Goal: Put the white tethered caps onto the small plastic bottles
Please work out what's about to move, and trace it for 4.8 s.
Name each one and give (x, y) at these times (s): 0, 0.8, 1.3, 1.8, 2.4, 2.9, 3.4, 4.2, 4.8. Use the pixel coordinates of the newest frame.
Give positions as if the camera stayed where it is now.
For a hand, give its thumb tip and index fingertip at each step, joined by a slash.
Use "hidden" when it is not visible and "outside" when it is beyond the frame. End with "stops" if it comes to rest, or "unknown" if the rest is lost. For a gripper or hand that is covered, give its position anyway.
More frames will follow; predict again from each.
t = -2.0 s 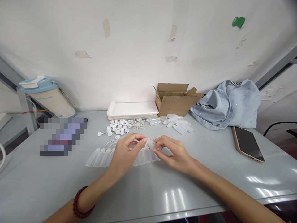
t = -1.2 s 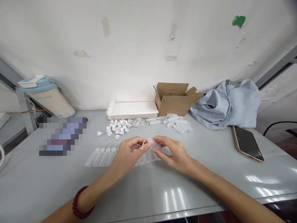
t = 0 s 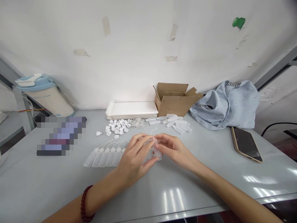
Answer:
small translucent plastic bottle: (156, 151) (166, 151) (164, 152) stops
white tethered cap: (154, 141) hidden hidden hidden (161, 145) (161, 145) (161, 145) (161, 145) hidden
small translucent plastic bottle: hidden hidden hidden hidden hidden hidden (156, 127) (155, 132) (149, 144)
white tethered cap: hidden hidden hidden hidden hidden (142, 123) (142, 123) (138, 138) (141, 142)
left hand: (156, 155)/(159, 142) (166, 157)/(164, 147) (164, 158)/(163, 149) (162, 159)/(164, 149) (139, 128)/(140, 130) (138, 125)/(139, 129) (142, 123)/(140, 126) (139, 137)/(139, 138) (140, 137)/(141, 141)
right hand: (154, 144)/(150, 141) (170, 143)/(174, 150) (168, 145)/(168, 152) (169, 146)/(170, 153) (170, 128)/(166, 126) (167, 127)/(154, 122) (165, 130)/(152, 126) (162, 136)/(160, 135) (154, 148)/(156, 149)

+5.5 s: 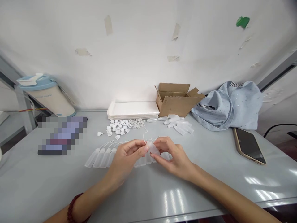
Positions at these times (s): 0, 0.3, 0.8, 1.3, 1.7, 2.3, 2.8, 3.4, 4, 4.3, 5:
small translucent plastic bottle: (154, 149) (154, 152) (156, 147) (160, 141) (166, 141) (171, 151) (170, 153) stops
white tethered cap: (149, 144) (150, 145) (152, 141) (159, 135) (166, 134) hidden hidden (169, 145) stops
white tethered cap: hidden hidden hidden hidden hidden hidden hidden hidden (141, 122) (137, 133) (139, 138)
left hand: (148, 145)/(149, 146) (149, 146)/(149, 149) (147, 148)/(148, 143) (156, 151)/(161, 138) (163, 146)/(168, 134) (172, 157)/(172, 148) (170, 159)/(171, 148) (160, 141)/(159, 137) (140, 125)/(142, 127) (136, 135)/(140, 137) (137, 141)/(140, 141)
right hand: (154, 156)/(154, 145) (154, 157)/(153, 145) (155, 152)/(154, 142) (156, 146)/(160, 138) (169, 136)/(167, 132) (173, 138)/(171, 142) (173, 139)/(172, 144) (172, 139)/(171, 144) (160, 125)/(154, 123) (157, 122)/(150, 121) (157, 128)/(153, 126)

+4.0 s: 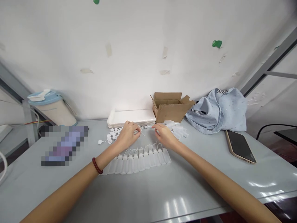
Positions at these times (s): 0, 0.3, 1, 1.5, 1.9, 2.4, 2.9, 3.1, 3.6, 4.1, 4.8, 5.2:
small translucent plastic bottle: (148, 127) (150, 126) (152, 131) (149, 150) (148, 150) (149, 151) (146, 154) (148, 147) (155, 150) (172, 153) stops
white tethered cap: (139, 129) (136, 139) (137, 144) (143, 150) (143, 150) (143, 150) (143, 151) (146, 144) (153, 142) hidden hidden hidden
left hand: (138, 132)/(140, 134) (135, 141)/(138, 143) (136, 147)/(138, 147) (141, 152)/(142, 151) (140, 150)/(142, 151) (140, 150)/(141, 149) (144, 154)/(143, 153) (143, 154)/(144, 148) (153, 155)/(155, 142) (172, 159)/(173, 150) (171, 161)/(171, 155) (172, 159)/(171, 150)
right hand: (157, 131)/(151, 129) (155, 129)/(147, 128) (154, 134)/(151, 132) (151, 152)/(146, 148) (151, 154)/(145, 148) (150, 155)/(145, 149) (149, 157)/(142, 149) (149, 149)/(144, 144) (156, 142)/(148, 142) (174, 147)/(172, 153) (173, 150)/(172, 155) (173, 150)/(172, 154)

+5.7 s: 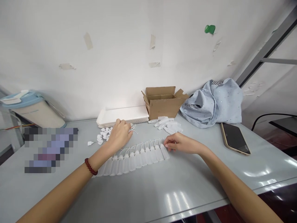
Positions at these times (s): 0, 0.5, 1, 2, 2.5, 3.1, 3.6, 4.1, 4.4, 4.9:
small translucent plastic bottle: hidden hidden (175, 126) (152, 148) (151, 153) (151, 155) (150, 158) (151, 158) (152, 159) (161, 148)
white tethered cap: (131, 128) (135, 127) (134, 145) (141, 152) (144, 153) (145, 154) (145, 155) (148, 149) (150, 149) (159, 140)
left hand: (131, 129)/(131, 131) (135, 127)/(135, 130) (131, 146)/(133, 148) (136, 152)/(133, 161) (142, 154)/(141, 157) (144, 155)/(145, 153) (146, 157)/(147, 159) (142, 155)/(147, 154) (149, 165)/(151, 150) (163, 155)/(163, 143)
right hand: (167, 146)/(167, 150) (166, 145)/(167, 151) (175, 124)/(169, 122) (156, 151)/(149, 145) (153, 156)/(146, 150) (154, 157)/(145, 153) (151, 163)/(143, 152) (152, 159)/(145, 148) (153, 157)/(144, 148) (160, 149)/(152, 148)

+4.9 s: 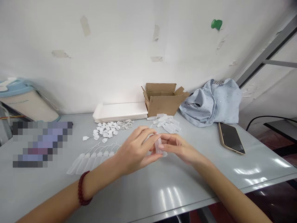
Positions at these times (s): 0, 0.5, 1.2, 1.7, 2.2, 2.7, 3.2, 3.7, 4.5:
small translucent plastic bottle: (159, 146) (170, 146) (166, 149) (167, 149) stops
white tethered cap: (158, 137) hidden hidden hidden hidden (165, 141) stops
white tethered cap: hidden hidden hidden hidden hidden hidden (130, 122) (130, 125) (126, 112)
left hand: (161, 152)/(162, 141) (174, 155)/(170, 144) (170, 156)/(166, 147) (168, 155)/(164, 150) (167, 156)/(165, 150) (131, 127)/(133, 129) (126, 127)/(127, 133) (129, 127)/(130, 131) (129, 113)/(127, 114)
right hand: (159, 146)/(150, 145) (178, 128)/(172, 134) (172, 138)/(166, 141) (171, 139)/(166, 141) (172, 139)/(166, 143) (171, 128)/(167, 128) (168, 130)/(165, 128) (167, 132)/(165, 129) (164, 132)/(162, 128)

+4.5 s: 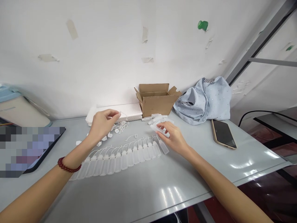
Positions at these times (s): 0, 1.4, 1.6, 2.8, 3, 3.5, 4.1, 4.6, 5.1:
small translucent plastic bottle: (158, 129) (150, 143) (147, 144) (131, 142) (131, 142) (131, 143) (131, 143) (132, 144) (144, 156)
white tethered cap: (120, 114) (144, 140) (141, 142) (123, 140) (122, 140) (123, 140) (123, 141) (124, 142) (137, 152)
left hand: (122, 115)/(121, 116) (147, 138)/(146, 143) (144, 140)/(142, 145) (124, 138)/(121, 147) (124, 138)/(122, 146) (124, 138)/(122, 146) (124, 139)/(123, 146) (126, 140)/(125, 147) (138, 152)/(140, 157)
right hand: (158, 131)/(156, 128) (149, 147)/(148, 141) (150, 144)/(149, 140) (164, 158)/(157, 143) (165, 158)/(157, 142) (165, 158)/(157, 142) (165, 158)/(156, 144) (165, 150)/(160, 139) (139, 166)/(139, 153)

